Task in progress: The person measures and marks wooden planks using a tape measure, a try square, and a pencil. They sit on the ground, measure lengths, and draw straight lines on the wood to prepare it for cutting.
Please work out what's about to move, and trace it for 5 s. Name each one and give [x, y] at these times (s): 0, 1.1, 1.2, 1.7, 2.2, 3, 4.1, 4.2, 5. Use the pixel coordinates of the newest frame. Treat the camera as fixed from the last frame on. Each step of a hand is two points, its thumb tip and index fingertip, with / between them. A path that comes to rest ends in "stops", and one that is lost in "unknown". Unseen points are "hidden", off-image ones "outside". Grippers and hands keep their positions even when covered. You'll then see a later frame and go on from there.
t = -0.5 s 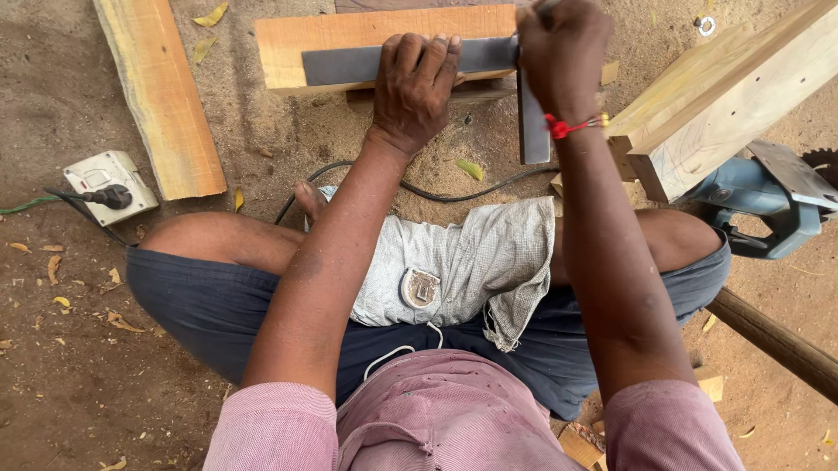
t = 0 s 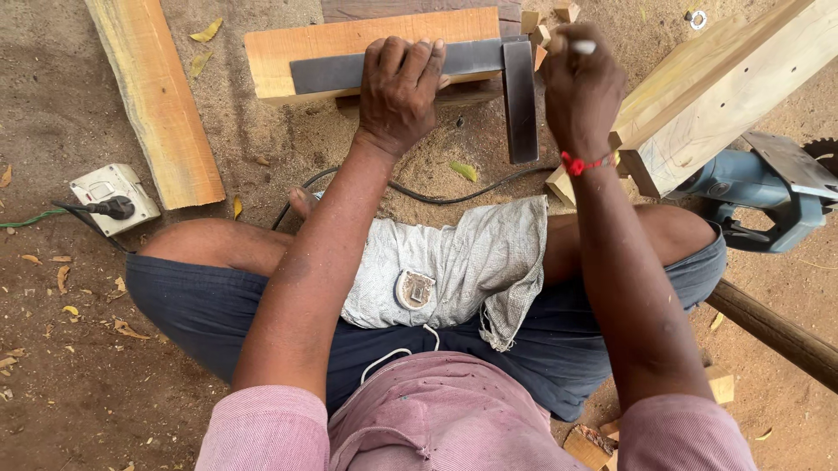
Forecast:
silver-grey pencil: [580, 47] [540, 104] [538, 104] [534, 68] [523, 59] [538, 118] [585, 142] [565, 85] [529, 48]
thick orange wooden block: [360, 46] [364, 73] stops
left hand: [440, 67]/[437, 42] [435, 37]/[432, 38] [435, 36]/[431, 39] [437, 32]/[429, 36] [437, 31]/[430, 34] [449, 58]/[416, 1] [489, 105]/[443, 3] [492, 106]/[445, 4] [491, 100]/outside
right hand: [549, 43]/[548, 52] [522, 84]/[522, 77] [522, 83]/[522, 78] [495, 62]/[495, 60] [498, 54]/[496, 54] [520, 104]/[517, 95] [573, 94]/[559, 88] [563, 60]/[545, 59] [506, 42]/[502, 38]

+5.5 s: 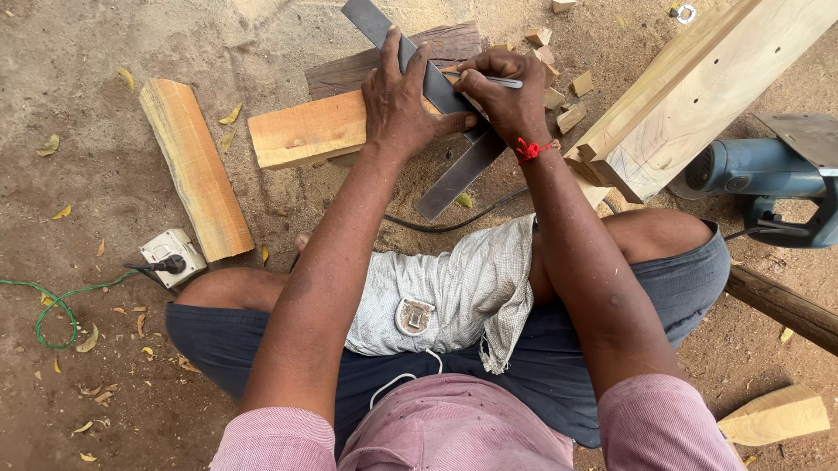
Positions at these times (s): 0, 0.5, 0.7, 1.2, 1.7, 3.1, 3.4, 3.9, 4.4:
steel try square: [444, 96] [447, 93] [450, 95] [440, 61] [399, 106] [429, 110] [430, 108] [423, 124] [493, 269]
silver-grey pencil: [490, 80] [514, 90] [528, 126] [558, 110] [505, 99] [488, 67] [481, 70] [483, 118] [579, 332]
left hand: [474, 127]/[423, 45] [478, 129]/[426, 44] [479, 127]/[429, 42] [438, 107]/[410, 93] [403, 80]/[371, 42] [450, 66]/[422, 43] [450, 64]/[421, 47] [404, 86]/[372, 73] [333, 295]/[324, 251]
right hand: [467, 79]/[466, 73] [487, 88]/[483, 89] [502, 119]/[501, 115] [552, 73]/[521, 65] [480, 79]/[474, 81] [454, 69]/[455, 72] [451, 80]/[452, 84] [445, 114]/[444, 98] [542, 335]/[569, 297]

